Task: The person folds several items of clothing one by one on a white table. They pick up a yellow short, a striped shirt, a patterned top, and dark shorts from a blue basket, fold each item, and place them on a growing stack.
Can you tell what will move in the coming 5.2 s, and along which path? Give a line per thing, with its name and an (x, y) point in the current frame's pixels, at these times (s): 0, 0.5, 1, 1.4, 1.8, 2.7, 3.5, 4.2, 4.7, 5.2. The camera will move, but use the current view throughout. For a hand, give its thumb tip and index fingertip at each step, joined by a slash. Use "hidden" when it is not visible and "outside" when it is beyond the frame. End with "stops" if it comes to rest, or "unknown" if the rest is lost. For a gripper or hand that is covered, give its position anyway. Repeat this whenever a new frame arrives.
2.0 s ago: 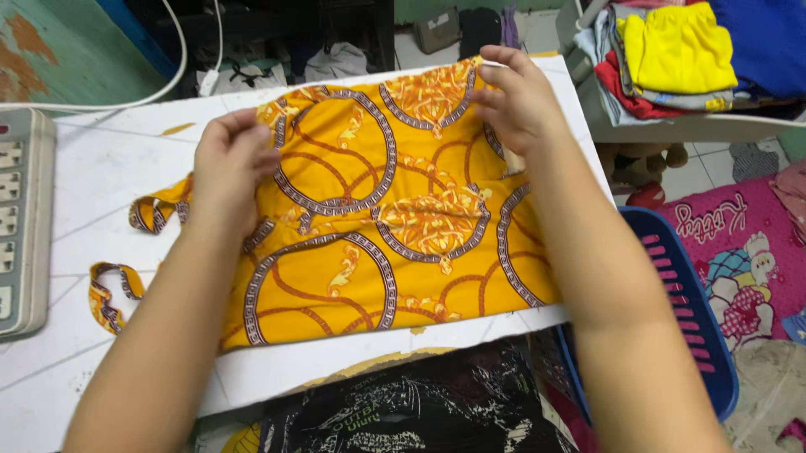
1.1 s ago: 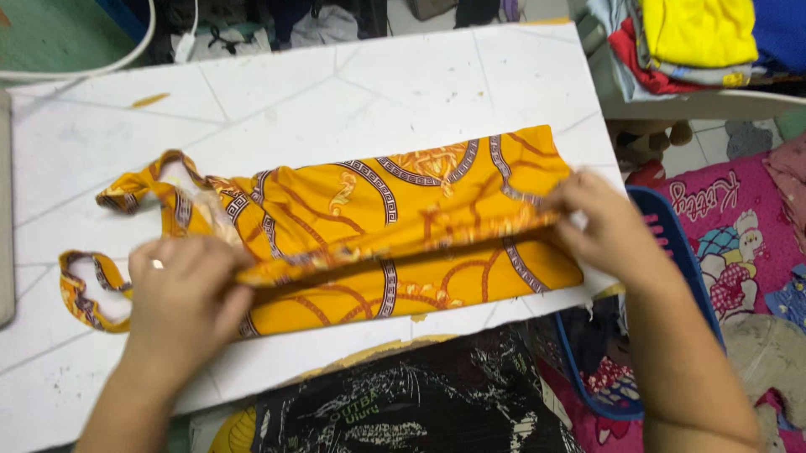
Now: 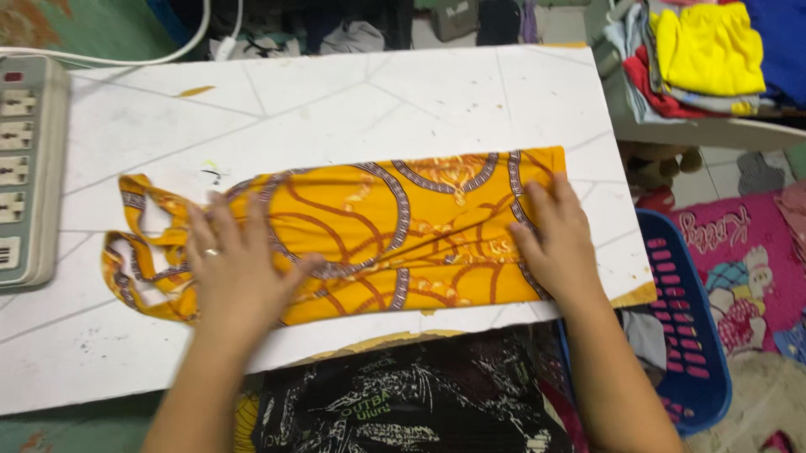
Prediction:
orange patterned top: (384, 239) (376, 253) (378, 259) (370, 259) (338, 243) (344, 254) (563, 270) outside outside (750, 84)
left hand: (330, 266)/(266, 195) (411, 374)/(398, 281) (236, 258)/(315, 233) (288, 272)/(290, 211) (351, 273)/(329, 211) (384, 318)/(376, 284) (540, 170)/(614, 202) (687, 197)/(722, 242) (665, 193)/(693, 225) (736, 233)/(729, 245)
right hand: (516, 226)/(537, 180) (585, 260)/(579, 195) (475, 289)/(468, 209) (489, 246)/(490, 223) (396, 271)/(386, 219) (431, 270)/(420, 222) (758, 326)/(761, 263) outside outside (750, 179)/(784, 171)

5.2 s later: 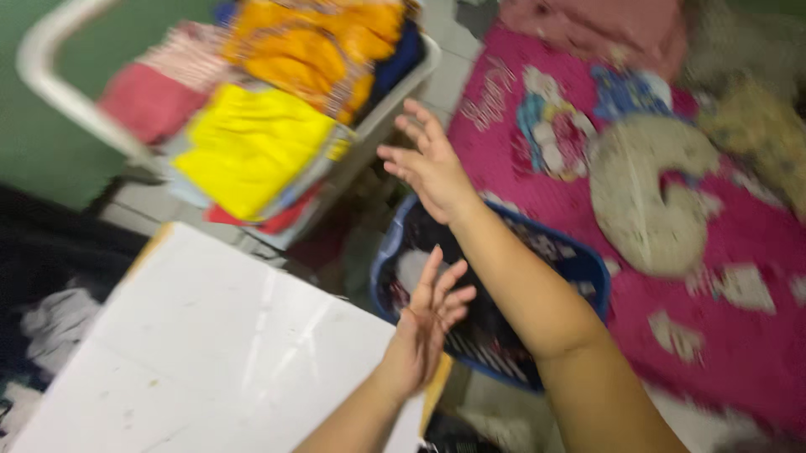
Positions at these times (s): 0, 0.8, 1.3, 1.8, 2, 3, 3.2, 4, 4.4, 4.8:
dark palm-print shorts: (466, 296) (477, 260) (475, 269) (585, 311) (565, 417) outside outside outside outside outside
left hand: (405, 307)/(437, 249) (493, 335)/(508, 303) (482, 339)/(491, 308) (487, 358)/(477, 291) (494, 402)/(469, 314) outside outside outside outside outside
right hand: (397, 152)/(412, 103) (487, 286)/(507, 262) (479, 285)/(476, 279) (630, 320)/(594, 258) (648, 392)/(610, 302) outside outside/(332, 451) outside outside outside

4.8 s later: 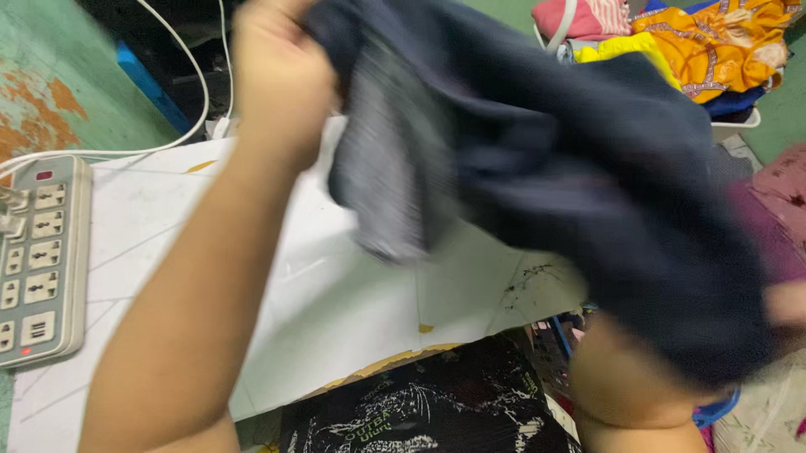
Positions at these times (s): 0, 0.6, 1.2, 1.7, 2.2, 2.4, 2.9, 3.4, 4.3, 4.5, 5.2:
dark palm-print shorts: (542, 151) (424, 192) (428, 197) (403, 181) (403, 185) (403, 185) (403, 185) (416, 210) (357, 208) (363, 207) (323, 254)
pale pink garment: hidden (540, 256) (540, 256) (540, 256) (541, 271) (591, 293) (584, 309) stops
left hand: (336, 51)/(351, 19) (301, 284)/(278, 270) (394, 293)/(384, 289) (385, 293)/(377, 269) (503, 348)/(516, 301) (564, 358)/(595, 312) (407, 328)/(389, 309) (278, 324)/(287, 293) (322, 275)/(296, 258) (348, 252)/(323, 250) (136, 345)/(129, 328)
right hand: (565, 309)/(542, 277) (547, 262)/(553, 233) (580, 222)/(589, 215) (535, 208)/(531, 184) (545, 311)/(545, 293) (631, 314)/(638, 303) (623, 279)/(634, 261) (626, 194)/(630, 176) (505, 182)/(512, 157) (541, 165)/(546, 162) (542, 238)/(547, 220)

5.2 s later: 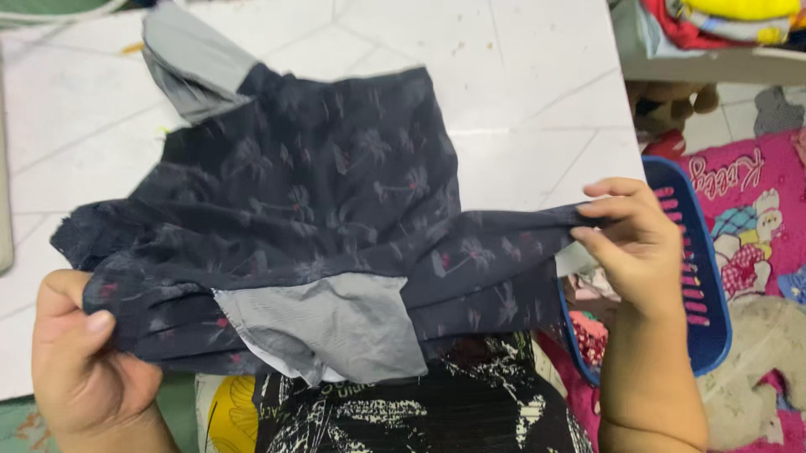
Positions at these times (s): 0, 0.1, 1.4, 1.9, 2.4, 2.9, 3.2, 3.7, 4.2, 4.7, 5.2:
dark palm-print shorts: (321, 233) (319, 227) (356, 245) (359, 206) (378, 207) (352, 182) (361, 181) (360, 179) (363, 167) (363, 154) (373, 159)
left hand: (92, 333)/(83, 311) (90, 332)/(49, 301) (109, 111)/(123, 97) (165, 274)/(158, 260) (194, 318)/(169, 304) (155, 272)/(120, 269) (165, 270)/(131, 257) (159, 267)/(136, 256) (75, 228)/(61, 222) (181, 260)/(145, 236) (246, 259)/(228, 235)
right hand: (579, 234)/(589, 216) (576, 232)/(577, 211) (530, 77)/(543, 29) (491, 287)/(492, 247) (574, 222)/(594, 213) (522, 193)/(534, 169) (438, 262)/(464, 255) (454, 226)/(469, 223) (681, 129)/(677, 114) (476, 248)/(481, 232) (319, 352)/(277, 352)

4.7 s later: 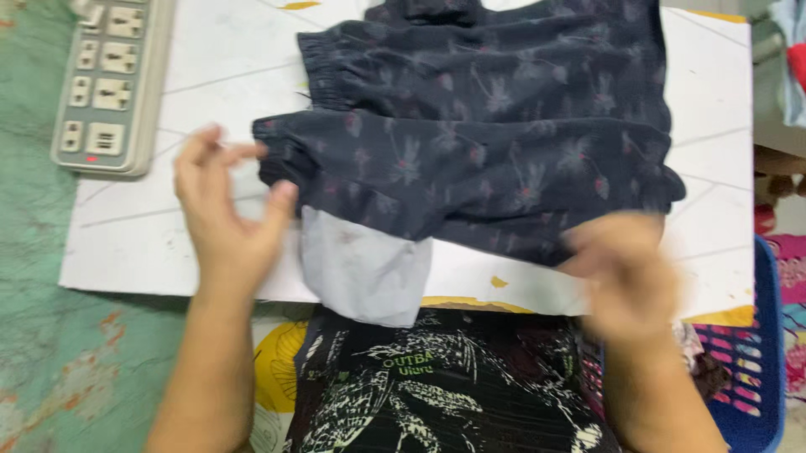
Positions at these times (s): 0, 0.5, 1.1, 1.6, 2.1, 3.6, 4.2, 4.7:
dark palm-print shorts: (485, 132) (489, 140) (485, 145) (490, 155) (494, 158) (488, 143) (475, 152) (482, 161)
left hand: (289, 193)/(268, 161) (341, 209)/(335, 181) (298, 188)/(276, 157) (272, 195)/(275, 174) (323, 229)/(332, 208) (332, 219)/(325, 181) (324, 237)/(329, 212) (372, 308)/(371, 295)
right hand: (579, 256)/(593, 241) (384, 317)/(346, 305) (431, 215)/(428, 205) (403, 228)/(410, 199) (405, 203)/(423, 194) (440, 189)/(434, 183) (388, 247)/(370, 226) (381, 260)/(366, 235)

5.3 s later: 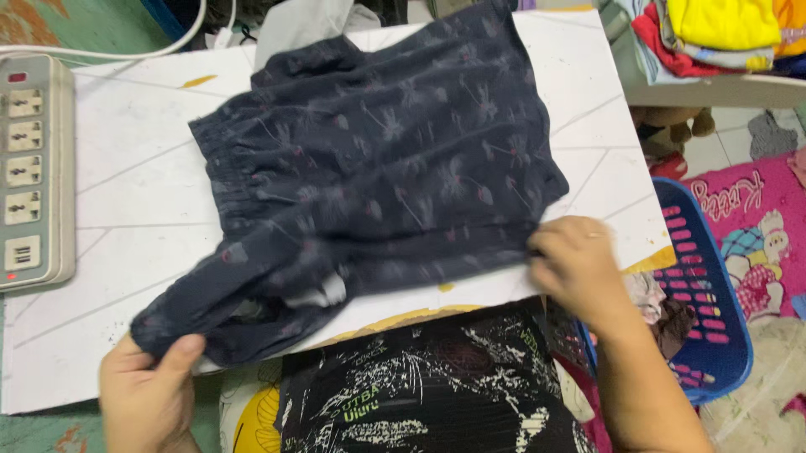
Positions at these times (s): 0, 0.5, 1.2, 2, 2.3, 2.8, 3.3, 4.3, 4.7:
dark palm-print shorts: (378, 189) (397, 246) (367, 172) (360, 159) (357, 180) (368, 186) (366, 175) (348, 175) (353, 185)
left hand: (198, 336)/(188, 301) (153, 411)/(163, 361) (225, 226)/(165, 184) (454, 287)/(442, 245) (432, 281)/(447, 246) (340, 178)/(326, 127) (213, 116)/(198, 97) (271, 239)/(231, 165) (208, 238)/(170, 189)
right hand: (539, 261)/(539, 237) (719, 222)/(778, 196) (462, 47)/(476, 20) (517, 245)/(512, 226) (547, 285)/(542, 275) (512, 113)/(521, 74) (502, 46)/(504, 33) (483, 291)/(450, 233) (515, 274)/(480, 246)

